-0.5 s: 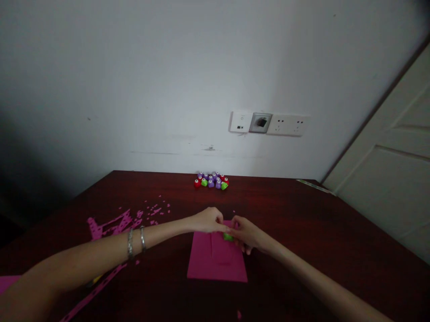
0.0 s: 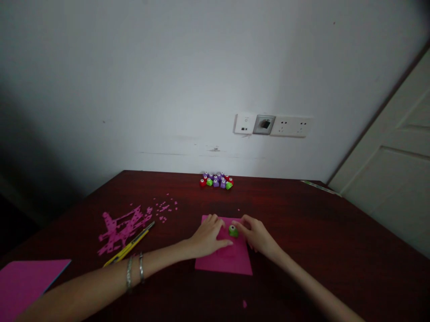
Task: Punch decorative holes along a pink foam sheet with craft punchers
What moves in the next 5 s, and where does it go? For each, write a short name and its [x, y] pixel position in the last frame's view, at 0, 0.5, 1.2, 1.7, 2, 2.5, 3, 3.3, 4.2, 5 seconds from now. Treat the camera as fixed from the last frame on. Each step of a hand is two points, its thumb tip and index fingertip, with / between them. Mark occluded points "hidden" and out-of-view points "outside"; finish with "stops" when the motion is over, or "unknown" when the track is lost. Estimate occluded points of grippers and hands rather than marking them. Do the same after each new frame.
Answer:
green craft punch: [233, 231] [234, 230] [235, 230] [250, 220] stops
red craft punch: [203, 182] [203, 182] [203, 182] [203, 182] [203, 182] [203, 182] [203, 182] [203, 182] [205, 175] [220, 210]
left hand: [233, 245]/[225, 233] [231, 246]/[225, 231] [231, 245]/[225, 231] [230, 246]/[224, 231] [231, 245]/[224, 231] [230, 246]/[224, 232] [213, 201]/[211, 199] [204, 184]/[199, 180] [207, 177]/[205, 177] [221, 216]/[220, 210]
right hand: [234, 223]/[241, 230] [237, 238]/[234, 228] [239, 234]/[237, 231] [252, 223]/[251, 221] [254, 224]/[253, 221] [261, 211]/[261, 215] [261, 214]/[263, 220] stops

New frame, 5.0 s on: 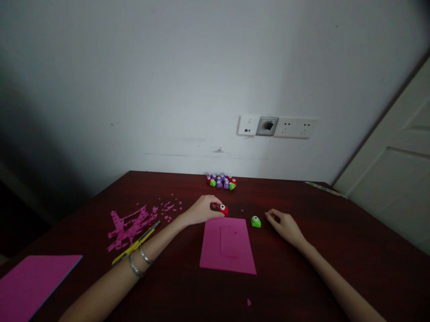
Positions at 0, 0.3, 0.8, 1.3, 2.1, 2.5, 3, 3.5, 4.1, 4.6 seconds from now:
red craft punch: [224, 210] [228, 221] [235, 239] [247, 232] [244, 234] [245, 231] [244, 231] [243, 232] [242, 233] [241, 235]
left hand: [224, 216]/[224, 210] [227, 227]/[228, 221] [237, 250]/[237, 238] [226, 232]/[225, 226] [225, 234]/[224, 228] [227, 227]/[226, 226] stops
right hand: [267, 214]/[267, 218] [253, 223]/[250, 217] [240, 249]/[234, 240] [251, 239]/[248, 235] [248, 239]/[246, 235] [248, 237]/[247, 232] [247, 237]/[246, 232] [247, 238]/[245, 231] [246, 238]/[244, 233] [245, 240]/[242, 234]

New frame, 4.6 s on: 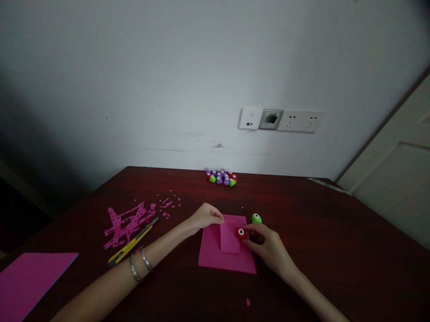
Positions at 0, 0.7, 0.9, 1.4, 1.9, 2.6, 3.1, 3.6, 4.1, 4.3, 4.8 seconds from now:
small pink rectangular sheet: [230, 237] [230, 240] [230, 241] [229, 243] stops
left hand: [225, 223]/[225, 222] [226, 227]/[227, 227] [226, 228]/[227, 228] [226, 229]/[227, 230] [228, 230]/[228, 231] [228, 251]/[232, 229] [231, 253]/[234, 227] [241, 222]/[231, 231] [248, 236]/[231, 240] stops
right hand: [245, 239]/[242, 233] [242, 246]/[238, 237] [242, 245]/[239, 237] [241, 245]/[238, 236] [243, 247]/[239, 235] [245, 245]/[241, 238] [245, 244]/[242, 234] [235, 228]/[238, 233] stops

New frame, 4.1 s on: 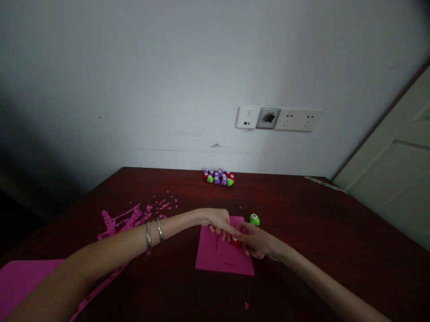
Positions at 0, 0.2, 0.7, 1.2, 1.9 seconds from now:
left hand: [246, 238]/[229, 242] [247, 239]/[229, 243] [246, 239]/[228, 244] [246, 240]/[228, 243] [227, 238]/[223, 233]

